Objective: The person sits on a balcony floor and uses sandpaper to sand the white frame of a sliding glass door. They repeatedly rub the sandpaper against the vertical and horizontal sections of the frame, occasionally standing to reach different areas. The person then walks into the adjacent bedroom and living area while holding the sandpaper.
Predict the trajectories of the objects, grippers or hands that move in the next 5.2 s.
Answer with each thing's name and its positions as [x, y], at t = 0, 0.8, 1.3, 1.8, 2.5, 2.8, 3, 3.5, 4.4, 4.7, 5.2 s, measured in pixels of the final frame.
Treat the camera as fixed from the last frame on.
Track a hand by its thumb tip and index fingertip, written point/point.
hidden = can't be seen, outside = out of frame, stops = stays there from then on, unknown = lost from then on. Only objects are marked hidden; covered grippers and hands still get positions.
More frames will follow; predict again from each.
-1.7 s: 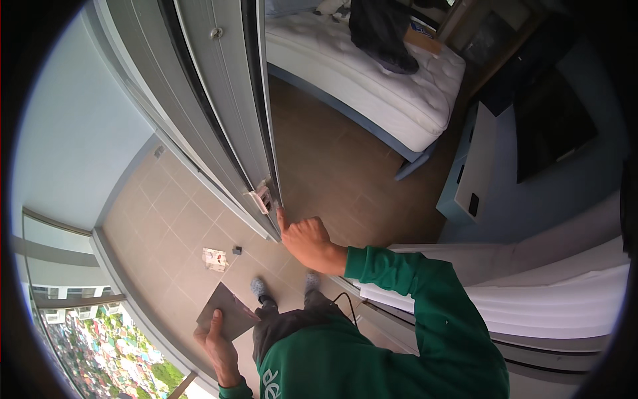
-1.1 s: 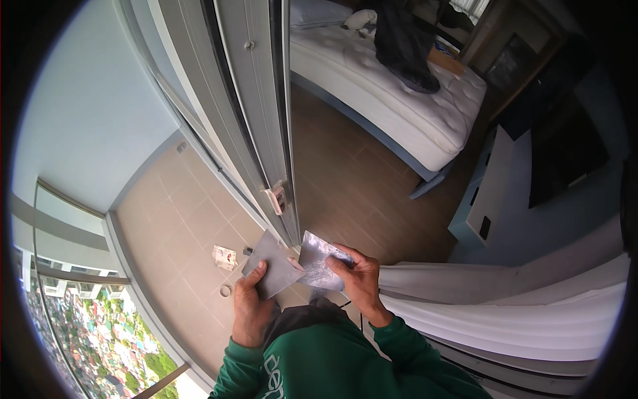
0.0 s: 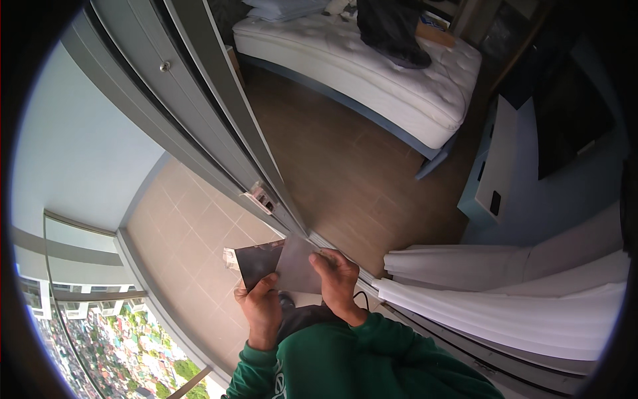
gray metal putty scraper: [259, 264] [261, 287] [228, 291] [230, 316] [234, 300] [233, 273] [234, 258] [242, 265] [213, 309] [215, 312] [223, 313]
gray metal putty scraper: [301, 264] [282, 268] [277, 251] [262, 242] [285, 275] [299, 286] [300, 285] [289, 297] [292, 252] [284, 245] [288, 275]
left hand: [271, 276]/[266, 268] [259, 279]/[262, 273] [217, 289]/[223, 285] [225, 314]/[228, 308] [221, 293]/[230, 287] [215, 263]/[231, 261] [221, 247]/[233, 248] [232, 250]/[242, 252] [201, 303]/[210, 300] [203, 307]/[213, 304] [210, 309]/[221, 305]
right hand: [311, 257]/[315, 252] [293, 292]/[287, 278] [286, 256]/[282, 250] [268, 246]/[264, 241] [293, 272]/[290, 267] [302, 271]/[296, 261] [302, 277]/[285, 246] [291, 290]/[265, 257] [291, 240]/[275, 198] stops

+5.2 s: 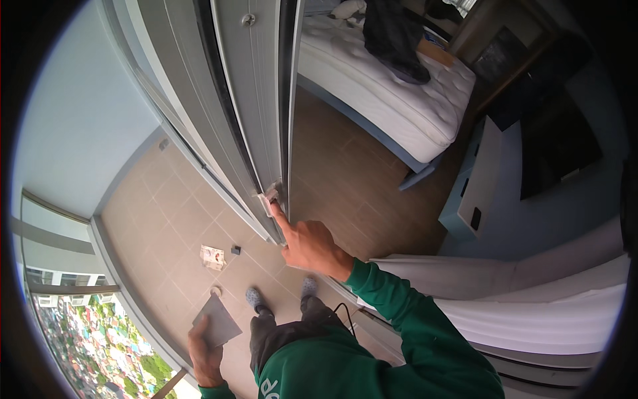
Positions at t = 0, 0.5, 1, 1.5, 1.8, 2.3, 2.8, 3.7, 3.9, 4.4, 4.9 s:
gray metal putty scraper: [216, 321] [261, 291] [232, 292] [228, 311] [233, 306] [258, 282] [213, 299] [220, 301] [232, 290] [231, 270] [239, 269]
gray metal putty scraper: [295, 283] [305, 320] hidden hidden hidden [310, 314] [298, 239] [293, 293] [292, 308] [318, 289] [286, 274]
left hand: [202, 317]/[214, 312] [248, 279]/[259, 276] [216, 283]/[224, 277] [213, 305]/[223, 297] [218, 300]/[227, 291] [242, 266]/[253, 264] [198, 294]/[208, 285] [207, 292]/[217, 283] [221, 280]/[233, 275] [217, 266]/[225, 256] [252, 281]/[245, 266]
right hand: [295, 247]/[280, 203] [308, 312]/[277, 269] [307, 245]/[286, 206] [294, 236]/[277, 202] [294, 247]/[281, 209] [307, 305]/[272, 273] [307, 238]/[297, 208] [308, 257]/[292, 225] [302, 298]/[270, 255] [323, 285]/[329, 255] [294, 272]/[302, 260]

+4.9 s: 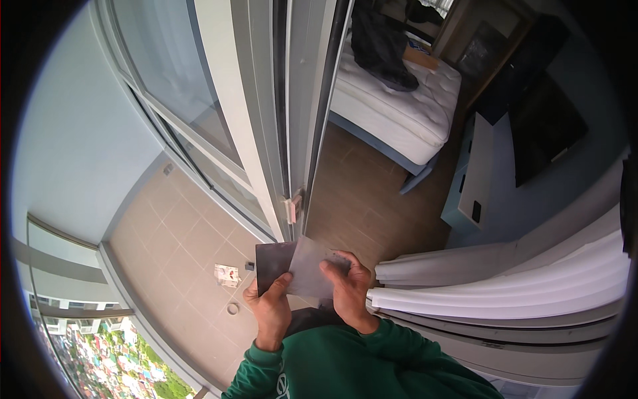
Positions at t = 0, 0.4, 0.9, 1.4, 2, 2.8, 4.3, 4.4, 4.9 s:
gray metal putty scraper: [274, 266] [288, 282] [295, 273] [274, 272] [277, 280] [253, 308] [255, 314] [256, 313] [260, 312]
gray metal putty scraper: [315, 268] [330, 264] [323, 271] [321, 262] [320, 256] [312, 215] hidden hidden hidden
left hand: [287, 276]/[279, 264] [288, 282]/[290, 277] [289, 270]/[295, 265] [275, 273]/[269, 267] [275, 282]/[272, 278] [251, 305]/[251, 304] [255, 314]/[253, 310] stops
right hand: [323, 265]/[328, 254] [340, 264]/[341, 251] [336, 287]/[323, 277] [337, 279]/[316, 271] [330, 270]/[316, 259] [321, 219]/[318, 211] [311, 241]/[303, 206] stops

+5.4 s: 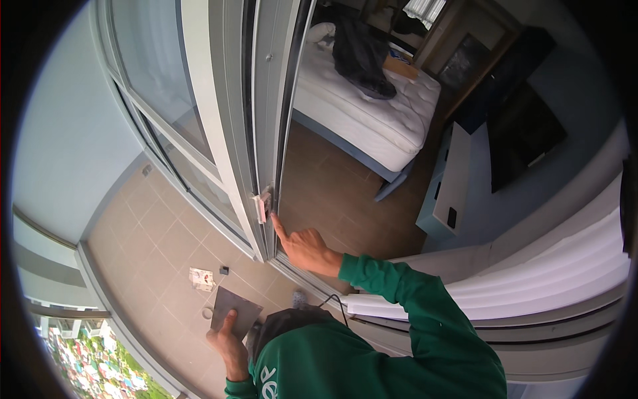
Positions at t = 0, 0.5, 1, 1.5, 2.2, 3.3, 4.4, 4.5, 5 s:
gray metal putty scraper: [234, 313] [234, 315] [255, 291] [228, 284] [223, 315] [196, 280] [200, 267] [197, 263] [191, 253]
gray metal putty scraper: hidden hidden [290, 295] [300, 262] [288, 221] [235, 308] [279, 205] [278, 203] [283, 215]
left hand: [231, 312]/[230, 307] [232, 314]/[230, 309] [244, 289]/[251, 283] [212, 281]/[220, 274] [211, 312]/[217, 303] [199, 282]/[195, 273] [201, 267]/[201, 263] [197, 263]/[198, 260] [191, 251]/[193, 250]
right hand: [293, 247]/[280, 212] [282, 241]/[270, 205] [301, 289]/[267, 272] [303, 256]/[296, 236] [296, 226]/[296, 213] [248, 309]/[250, 296] [287, 228]/[282, 208] [286, 228]/[281, 207] [268, 232]/[270, 216]

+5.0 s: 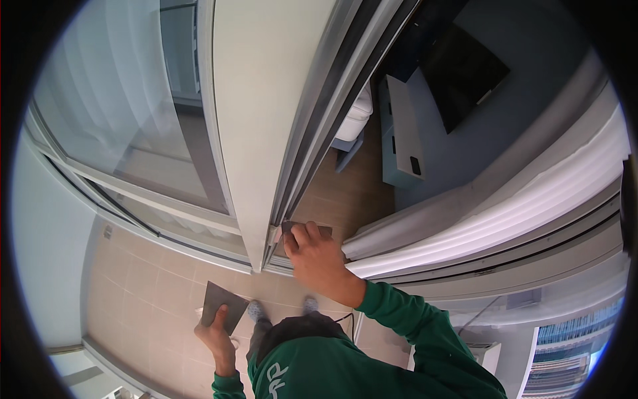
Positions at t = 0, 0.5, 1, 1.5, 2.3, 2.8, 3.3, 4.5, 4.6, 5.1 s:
gray metal putty scraper: [222, 308] [228, 314] [307, 292] [317, 283] [290, 287] [225, 322] [225, 320] [225, 322] [225, 322] [229, 328]
gray metal putty scraper: [304, 232] [291, 230] [332, 282] [355, 300] [327, 286] [303, 227] [298, 231] [298, 238] [297, 230] [300, 242]
left hand: [222, 307]/[221, 303] [228, 313]/[225, 308] [296, 287]/[297, 275] [312, 280]/[309, 268] [297, 288]/[290, 285] [226, 320]/[223, 317] [226, 319]/[222, 316] [224, 320]/[221, 317] [225, 321]/[222, 318] [229, 328]/[226, 325]
right hand: [297, 254]/[291, 238] [306, 250]/[292, 235] [330, 264]/[312, 263] [351, 279]/[344, 276] [341, 275]/[337, 268] [313, 239]/[304, 226] [305, 252]/[290, 239] [308, 259]/[296, 244] [307, 248]/[295, 235] [313, 251]/[307, 239]

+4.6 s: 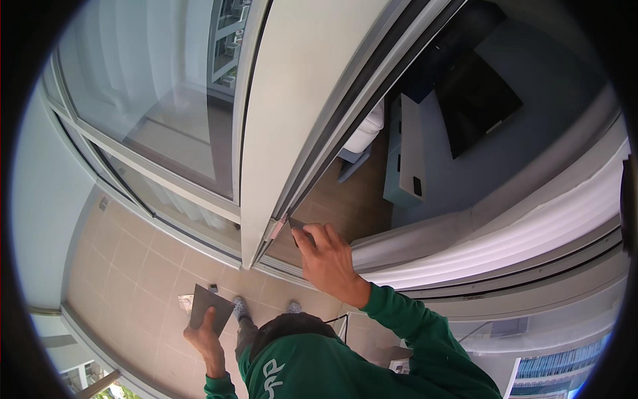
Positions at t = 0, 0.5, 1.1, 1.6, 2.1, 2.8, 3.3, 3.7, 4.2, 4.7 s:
gray metal putty scraper: [210, 310] [212, 318] [244, 345] [252, 333] [187, 356] [217, 368] [214, 339] [247, 320] [254, 325] [257, 327]
gray metal putty scraper: [298, 228] [299, 241] [293, 234] [287, 306] [258, 319] [237, 340] [234, 352] [261, 337] [265, 341] [267, 344]
left hand: [210, 310]/[207, 306] [213, 317]/[210, 313] [245, 342]/[240, 342] [246, 333]/[243, 324] [183, 356]/[182, 351] [213, 369]/[212, 365] [209, 342]/[211, 338] [219, 319]/[224, 324] [218, 318]/[221, 326] [224, 318]/[211, 312]
right hand: [306, 248]/[296, 232] [310, 252]/[306, 239] [300, 242]/[297, 230] [300, 304]/[290, 297] [261, 319]/[256, 315] [226, 329]/[232, 330] [220, 342]/[225, 347] [250, 324]/[255, 330] [258, 328]/[261, 333] [260, 330]/[264, 336]

